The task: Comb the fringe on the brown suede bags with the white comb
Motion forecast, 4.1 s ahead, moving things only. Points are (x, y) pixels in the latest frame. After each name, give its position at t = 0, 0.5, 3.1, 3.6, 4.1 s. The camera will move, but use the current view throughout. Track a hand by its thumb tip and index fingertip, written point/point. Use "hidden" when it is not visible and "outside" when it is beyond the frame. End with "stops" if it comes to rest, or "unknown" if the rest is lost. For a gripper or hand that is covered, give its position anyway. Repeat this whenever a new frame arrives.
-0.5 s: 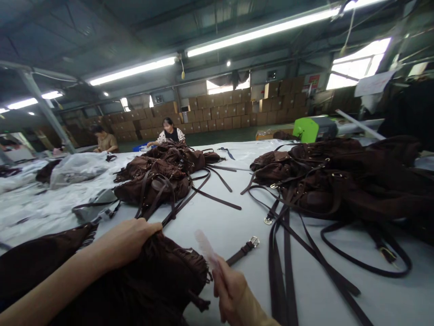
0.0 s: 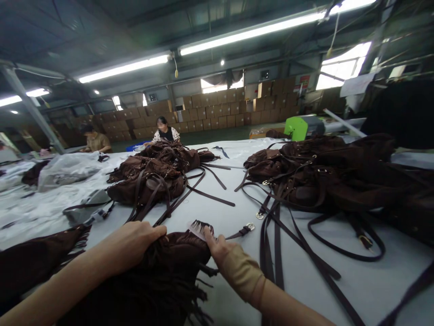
white comb: (201, 233) (210, 214) (177, 255) (223, 243) (211, 246)
brown suede fringed bag: (153, 283) (145, 276) hidden hidden (153, 289)
right hand: (225, 248)/(207, 230) (235, 223)/(218, 208) (176, 266)/(173, 254) (216, 259)/(220, 260) (202, 263)/(207, 256)

